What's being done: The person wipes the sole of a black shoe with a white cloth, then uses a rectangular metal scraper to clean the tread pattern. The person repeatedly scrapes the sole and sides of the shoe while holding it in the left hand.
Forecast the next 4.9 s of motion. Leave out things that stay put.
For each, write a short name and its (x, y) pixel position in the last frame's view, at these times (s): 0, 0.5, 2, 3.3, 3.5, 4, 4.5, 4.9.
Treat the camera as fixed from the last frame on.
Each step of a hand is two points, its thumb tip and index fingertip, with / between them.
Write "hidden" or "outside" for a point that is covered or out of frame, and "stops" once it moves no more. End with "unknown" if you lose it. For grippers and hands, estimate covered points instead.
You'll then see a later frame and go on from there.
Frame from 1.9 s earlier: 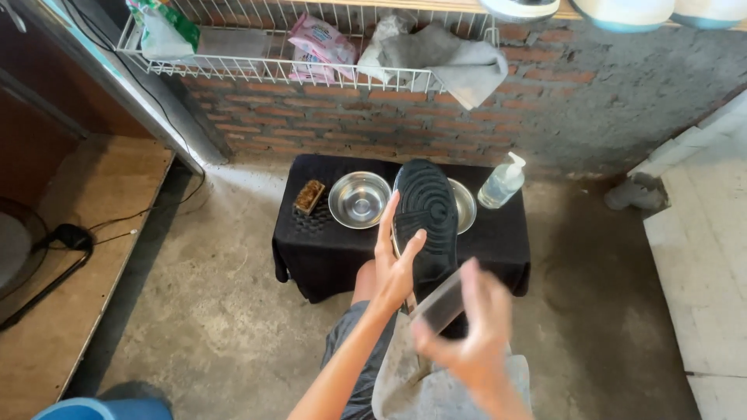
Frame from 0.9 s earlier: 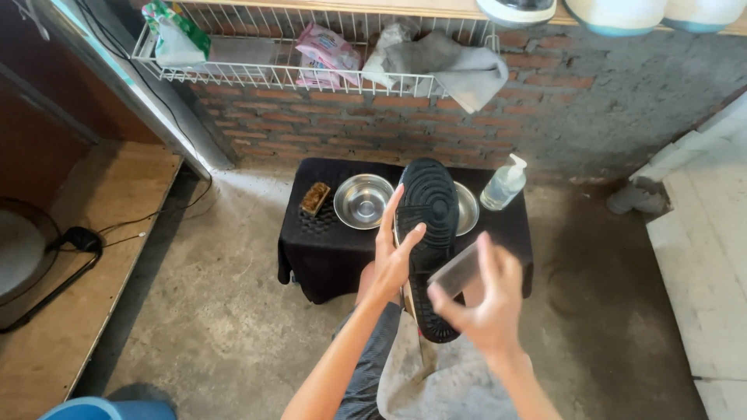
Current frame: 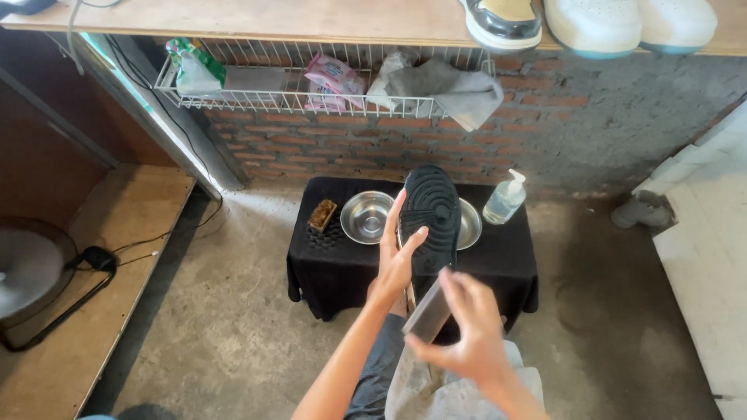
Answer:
rectangular scrubbing brush: (430, 312) (460, 267) (461, 293) (429, 338) (455, 298) (431, 345) (440, 335) (448, 330)
left hand: (424, 228)/(404, 192) (425, 227)/(403, 191) (419, 220)/(401, 181) (418, 215)/(401, 178) (414, 215)/(396, 178) (420, 221)/(404, 181) (417, 220)/(401, 180) (421, 223)/(407, 183)
right hand: (413, 327)/(452, 268) (434, 291)/(476, 234) (440, 331)/(465, 267) (415, 371)/(425, 299) (438, 329)/(456, 267) (419, 380)/(426, 306) (426, 370)/(436, 300) (441, 367)/(445, 296)

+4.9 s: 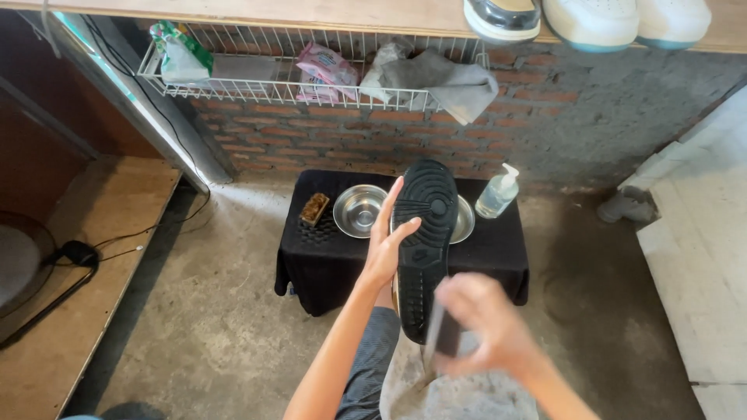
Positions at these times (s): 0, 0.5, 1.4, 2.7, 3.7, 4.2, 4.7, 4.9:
black-soled sneaker: (424, 251) (428, 252) (432, 268) (431, 253) (432, 261) (433, 259) (442, 266) (439, 265)
rectangular scrubbing brush: (444, 327) (453, 285) (446, 289) (487, 267) (473, 284) (486, 269) (483, 270) (451, 305)
left hand: (417, 220)/(402, 179) (423, 220)/(407, 179) (431, 238)/(417, 195) (418, 235)/(390, 202) (423, 232)/(400, 197) (425, 235)/(403, 198) (433, 242)/(412, 206) (432, 240)/(410, 204)
right hand: (436, 364)/(441, 292) (433, 319)/(456, 252) (431, 315)/(452, 251) (457, 287)/(508, 248) (450, 289)/(505, 253) (463, 282)/(522, 245) (450, 290)/(501, 248) (429, 319)/(477, 268)

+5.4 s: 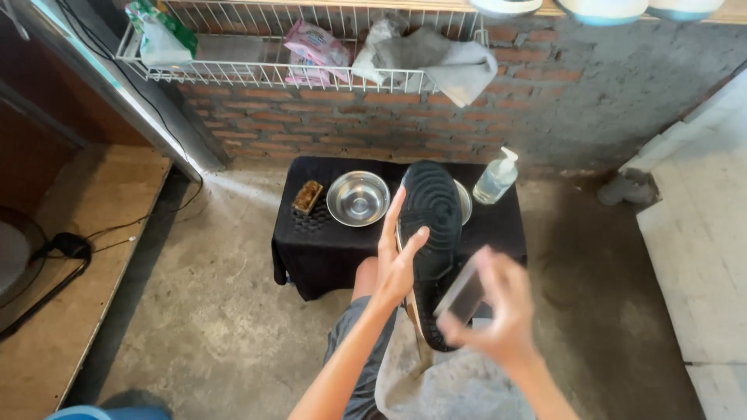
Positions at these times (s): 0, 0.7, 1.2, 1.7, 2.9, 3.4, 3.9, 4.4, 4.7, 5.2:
black-soled sneaker: (433, 255) (428, 250) (429, 253) (427, 256) (431, 271) (432, 278) (435, 291) (438, 302) (440, 300) (440, 282)
rectangular scrubbing brush: (463, 293) (443, 329) (461, 302) (438, 364) (468, 291) (453, 314) (463, 287) (473, 228) (478, 215) (461, 257)
left hand: (425, 228)/(403, 189) (423, 224)/(405, 183) (426, 225)/(409, 184) (421, 229)/(404, 188) (425, 238)/(414, 197) (430, 249)/(417, 204) (437, 262)/(427, 215) (441, 284)/(438, 228) (448, 278)/(439, 231) (449, 289)/(429, 224)
right hand: (441, 317)/(482, 257) (430, 353)/(452, 286) (442, 342)/(460, 273) (437, 397)/(435, 318) (448, 330)/(461, 265) (439, 343)/(449, 269) (446, 314)/(458, 245) (446, 261)/(478, 198) (457, 248)/(484, 187) (444, 285)/(473, 216)

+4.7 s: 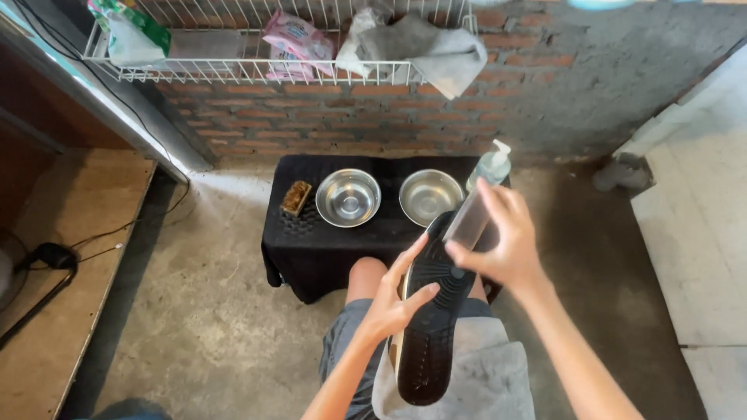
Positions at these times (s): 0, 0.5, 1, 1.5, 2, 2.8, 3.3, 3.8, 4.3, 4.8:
black-soled sneaker: (431, 310) (430, 293) (432, 291) (427, 292) (421, 290) (431, 286) (423, 281) (402, 277) (390, 279) (393, 279)
rectangular scrubbing brush: (468, 220) (451, 265) (473, 252) (485, 253) (462, 304) (502, 243) (480, 270) (442, 195) (436, 187) (442, 171)
left hand: (438, 287)/(428, 238) (440, 302)/(417, 231) (443, 303)/(428, 239) (445, 311)/(442, 255) (455, 309)/(450, 258) (454, 314)/(454, 266) (451, 306)/(439, 253) (405, 268)/(378, 230) (390, 267)/(361, 229) (394, 265)/(362, 223)
right hand: (447, 255)/(473, 191) (435, 294)/(462, 222) (456, 283)/(484, 213) (464, 292)/(483, 217) (453, 328)/(457, 250) (479, 290)/(499, 212) (465, 300)/(484, 235) (424, 205)/(458, 176) (420, 194)/(443, 170) (424, 180)/(449, 156)

